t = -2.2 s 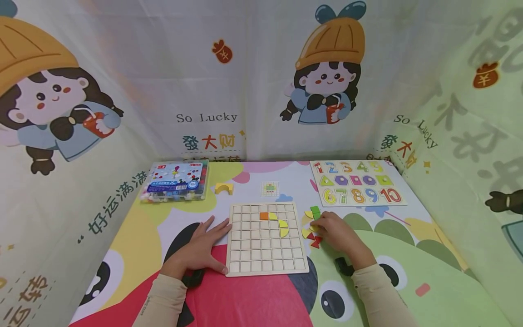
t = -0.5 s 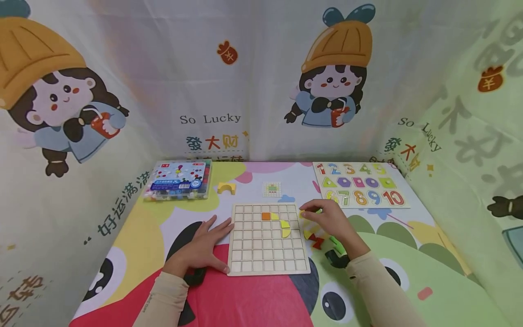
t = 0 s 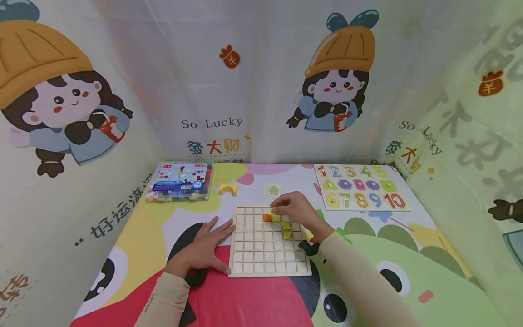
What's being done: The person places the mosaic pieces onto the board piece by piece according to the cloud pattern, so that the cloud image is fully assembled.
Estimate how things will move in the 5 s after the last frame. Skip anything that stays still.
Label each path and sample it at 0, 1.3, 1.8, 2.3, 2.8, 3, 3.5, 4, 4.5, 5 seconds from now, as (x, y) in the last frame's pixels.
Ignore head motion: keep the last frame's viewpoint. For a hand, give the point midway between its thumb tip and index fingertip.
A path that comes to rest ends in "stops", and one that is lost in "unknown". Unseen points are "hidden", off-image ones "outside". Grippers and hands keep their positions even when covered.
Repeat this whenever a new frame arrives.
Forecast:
yellow quarter-circle tile: (272, 210) (258, 218) stops
right hand: (271, 211) (257, 219) (263, 221) (263, 221) (299, 222) (309, 227) (309, 238) stops

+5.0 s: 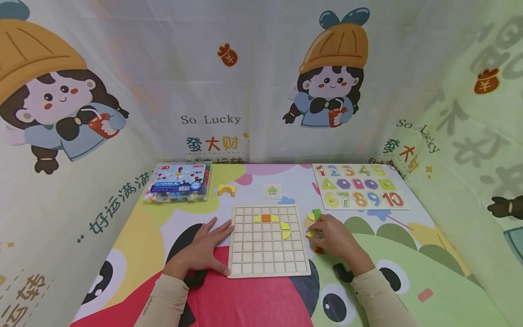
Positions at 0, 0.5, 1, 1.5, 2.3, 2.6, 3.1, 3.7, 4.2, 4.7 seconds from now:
yellow square tile: (311, 233) (301, 223) (267, 221) (251, 225) (246, 228) stops
right hand: (311, 238) (293, 227) (264, 226) (248, 232) (245, 234) (246, 234) (248, 231) (276, 222) (306, 217) (310, 219)

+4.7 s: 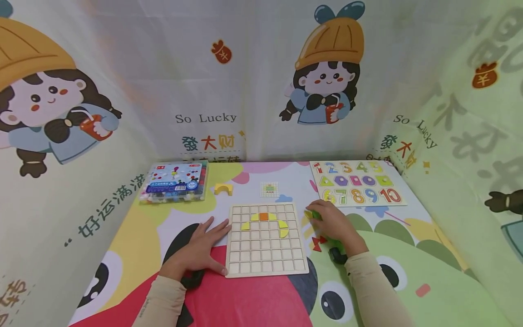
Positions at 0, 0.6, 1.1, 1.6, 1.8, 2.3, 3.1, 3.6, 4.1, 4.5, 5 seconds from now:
yellow quarter-circle tile: (309, 213) (308, 215) (307, 218) (293, 216) (284, 218) (255, 234) (246, 236) stops
right hand: (309, 217) (308, 220) (306, 222) (292, 221) (283, 222) (254, 239) (244, 242) (243, 242) (244, 242) (257, 247) (318, 231)

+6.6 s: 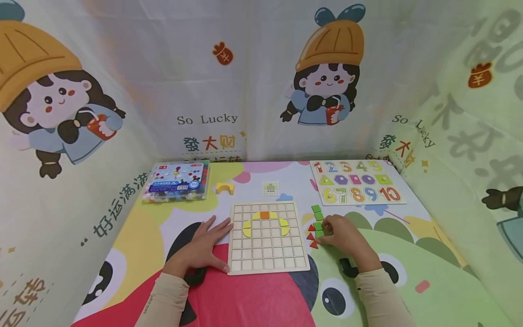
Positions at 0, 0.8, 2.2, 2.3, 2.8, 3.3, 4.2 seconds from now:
green square tile: hidden (330, 239) (285, 223) (274, 222) (257, 224) stops
right hand: (321, 240) (330, 245) (285, 226) (274, 226) (255, 228) (254, 229) (302, 226)

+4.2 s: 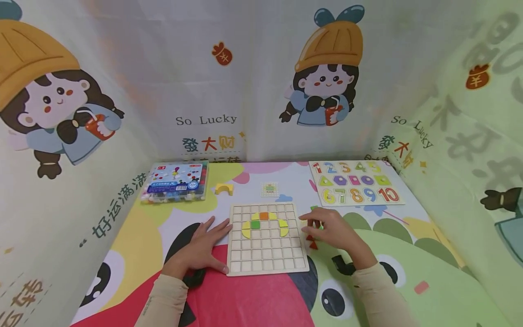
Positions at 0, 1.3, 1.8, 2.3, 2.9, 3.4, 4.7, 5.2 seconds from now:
green square tile: hidden (335, 226) (337, 227) (319, 225) (272, 220) (265, 223) stops
right hand: (302, 227) (335, 228) (336, 230) (319, 229) (272, 224) (262, 227) (266, 229) (312, 228)

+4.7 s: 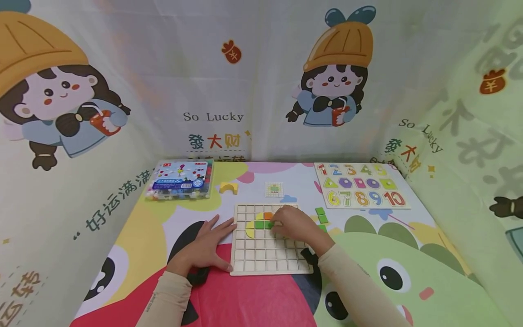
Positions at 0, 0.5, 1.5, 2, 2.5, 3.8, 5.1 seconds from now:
green square tile: (323, 237) (323, 237) (323, 236) (323, 237) (320, 233) (279, 224) (279, 224)
right hand: (271, 230) (318, 231) (325, 242) (325, 243) (320, 239) (278, 229) (295, 225)

